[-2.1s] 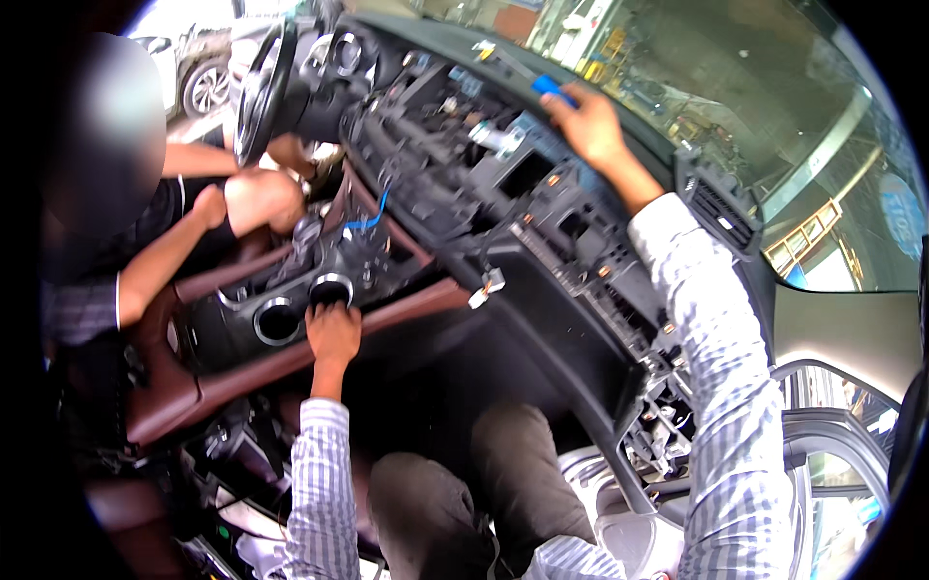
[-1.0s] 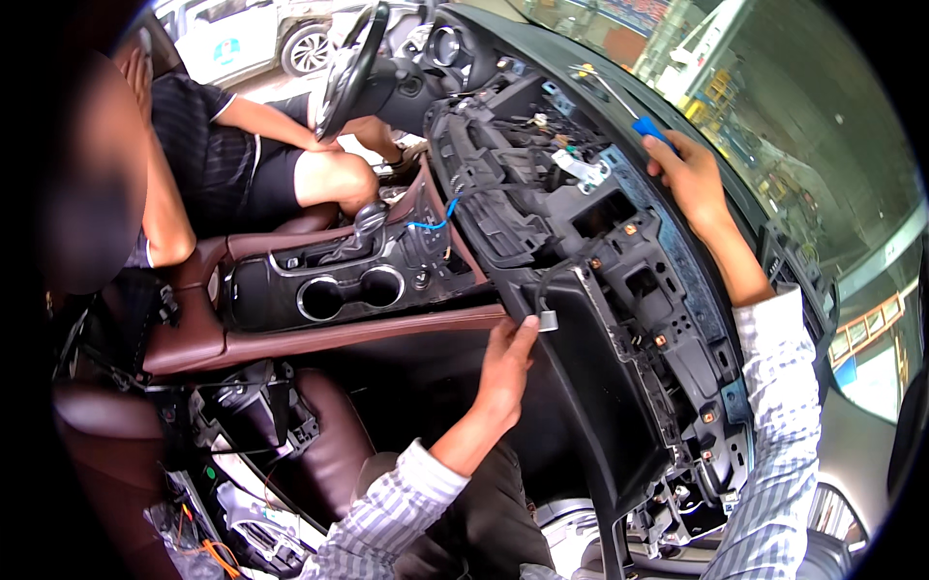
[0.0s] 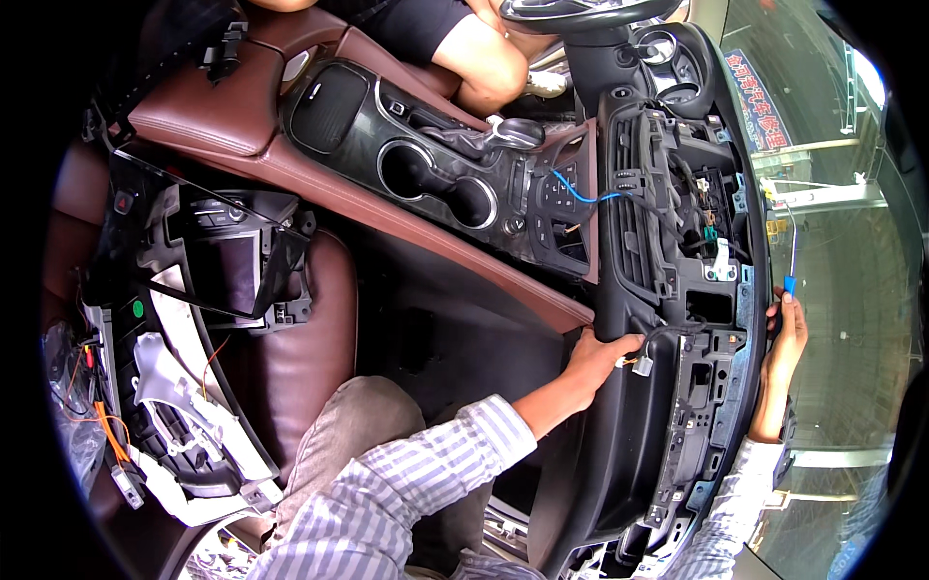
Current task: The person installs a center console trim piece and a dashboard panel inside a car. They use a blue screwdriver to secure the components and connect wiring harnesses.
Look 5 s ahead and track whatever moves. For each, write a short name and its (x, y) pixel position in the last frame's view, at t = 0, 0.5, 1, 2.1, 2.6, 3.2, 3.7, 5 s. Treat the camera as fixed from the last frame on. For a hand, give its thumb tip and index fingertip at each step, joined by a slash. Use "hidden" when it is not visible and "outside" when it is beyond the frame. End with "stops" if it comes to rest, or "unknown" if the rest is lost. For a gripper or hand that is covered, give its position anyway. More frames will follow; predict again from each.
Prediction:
blue-handled screwdriver pry tool: (790, 283) (786, 277) (778, 266) (776, 263) (776, 270) (772, 238) (770, 269) (770, 252)
black plastic dashboard panel with recessed tray: (627, 432) (621, 435) (611, 429) (604, 426) (621, 432) stops
left hand: (639, 337)/(622, 331) (626, 344)/(613, 332) (604, 338)/(601, 334) (587, 334)/(590, 333) (615, 341)/(585, 348) (643, 278)/(633, 269) (641, 286)/(625, 273) (643, 278)/(620, 266)
right hand: (785, 295)/(776, 288) (783, 289)/(772, 285) (773, 278)/(761, 280) (774, 276)/(762, 276) (773, 282)/(765, 281) (769, 256)/(761, 250) (767, 280)/(759, 278) (768, 265)/(762, 261)

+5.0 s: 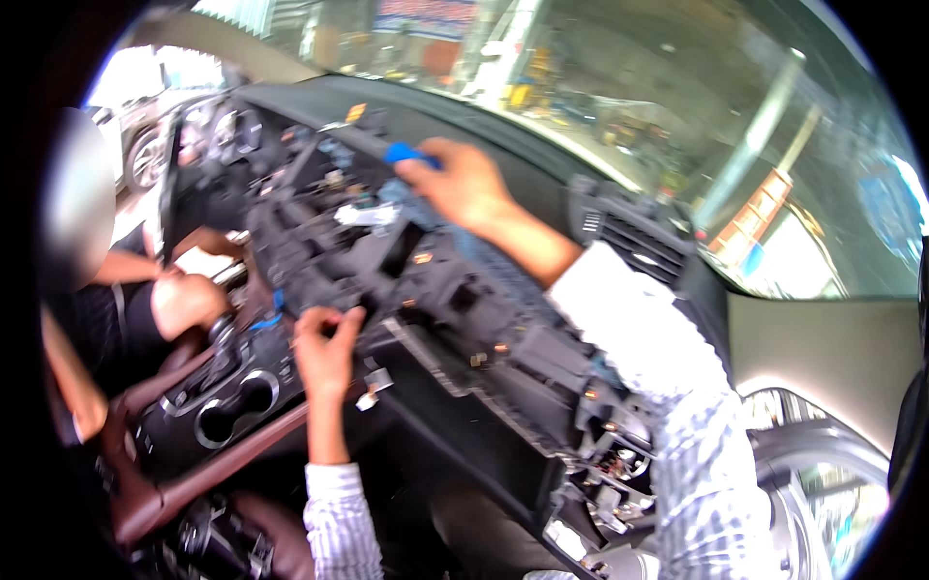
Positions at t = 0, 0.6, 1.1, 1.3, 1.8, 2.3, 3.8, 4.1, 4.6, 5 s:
blue-handled screwdriver pry tool: (398, 152) (400, 156) (401, 155) (392, 158) (408, 155) hidden (418, 152) (409, 152) (432, 146) (456, 127)
left hand: (357, 312)/(339, 327) (360, 320)/(337, 333) (356, 312)/(341, 280) (350, 305)/(337, 281) (359, 307)/(348, 282) (352, 313)/(340, 291) (340, 272)/(339, 283) (329, 283)/(329, 292) (298, 363)/(297, 345) (322, 375)/(312, 358)
right hand: (399, 167)/(413, 161) (407, 163)/(420, 167) (406, 171)/(420, 168) (403, 169)/(421, 175) (412, 167)/(427, 173) (412, 163)/(424, 161) (423, 163)/(434, 170) (411, 164)/(427, 169) (437, 153)/(444, 161) (463, 139)/(466, 141)

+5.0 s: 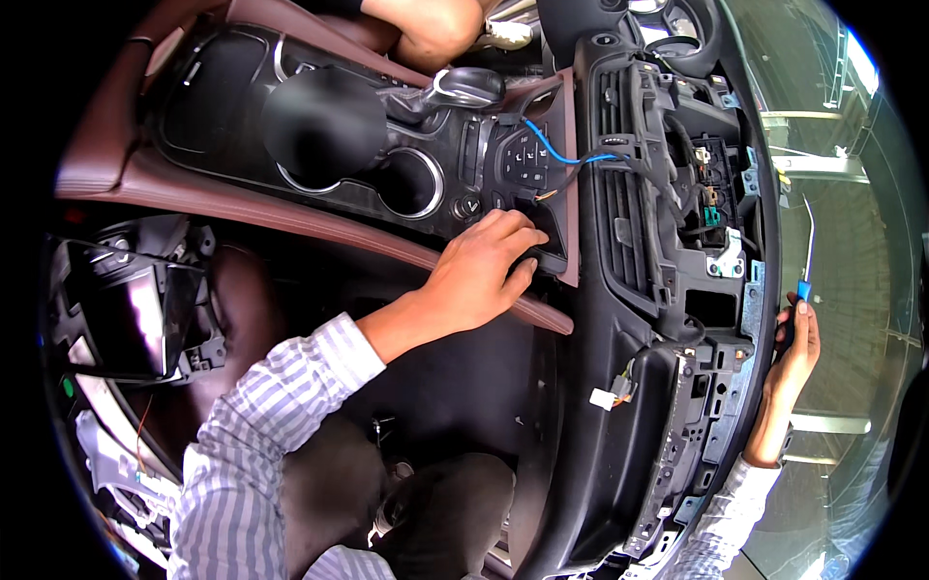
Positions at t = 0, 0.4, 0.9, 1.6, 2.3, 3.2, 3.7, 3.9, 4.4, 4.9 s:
blue-handled screwdriver pry tool: (804, 287) (816, 296) (801, 412) (432, 405) (582, 399) (557, 303) (547, 294) (540, 290) (560, 317) (561, 295)
long brown leather trim strip: (341, 231) (341, 231) (341, 231) (341, 231) (345, 242) (352, 233) (323, 229) (328, 226) (315, 226) (347, 227)
left hand: (527, 267)/(540, 242) (496, 278)/(504, 271) (454, 354)/(456, 343) (415, 301)/(409, 295) (454, 309)/(477, 285) (455, 310)/(479, 287) (460, 319)/(474, 301) (463, 312)/(476, 294) (462, 315)/(473, 298) (462, 302)/(484, 284)
right hand: (801, 303)/(792, 294) (815, 311)/(803, 300) (792, 431)/(774, 412) (432, 413)/(430, 415) (575, 447)/(602, 414) (551, 325)/(567, 306) (554, 292)/(564, 293) (537, 294)/(556, 300) (558, 339)/(571, 323) (549, 299)/(568, 310)

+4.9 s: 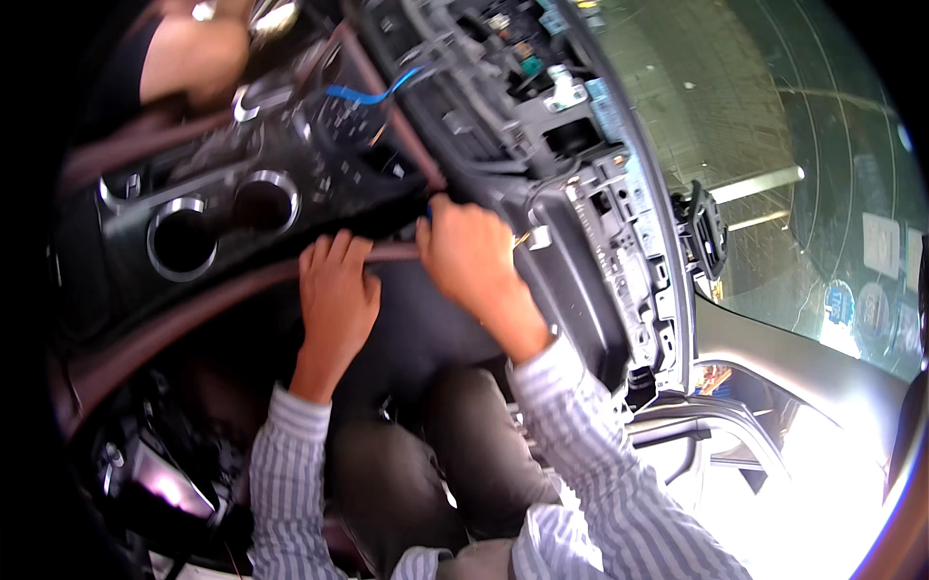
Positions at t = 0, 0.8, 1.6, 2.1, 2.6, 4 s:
long brown leather trim strip: (239, 287) (331, 310) stops
black plastic dashboard panel with recessed tray: (569, 290) (419, 329) (565, 330) (555, 322) (536, 315) (556, 338)
left hand: (360, 272)/(366, 246) (574, 305)/(583, 270) (605, 342)/(578, 320) (608, 321)/(602, 308) (442, 281)/(453, 279) (469, 355)/(485, 346)
right hand: (423, 221)/(443, 219) (425, 405)/(419, 398) (557, 482)/(527, 463) (566, 439)/(544, 424) (598, 412)/(571, 381) (541, 443)/(524, 420)

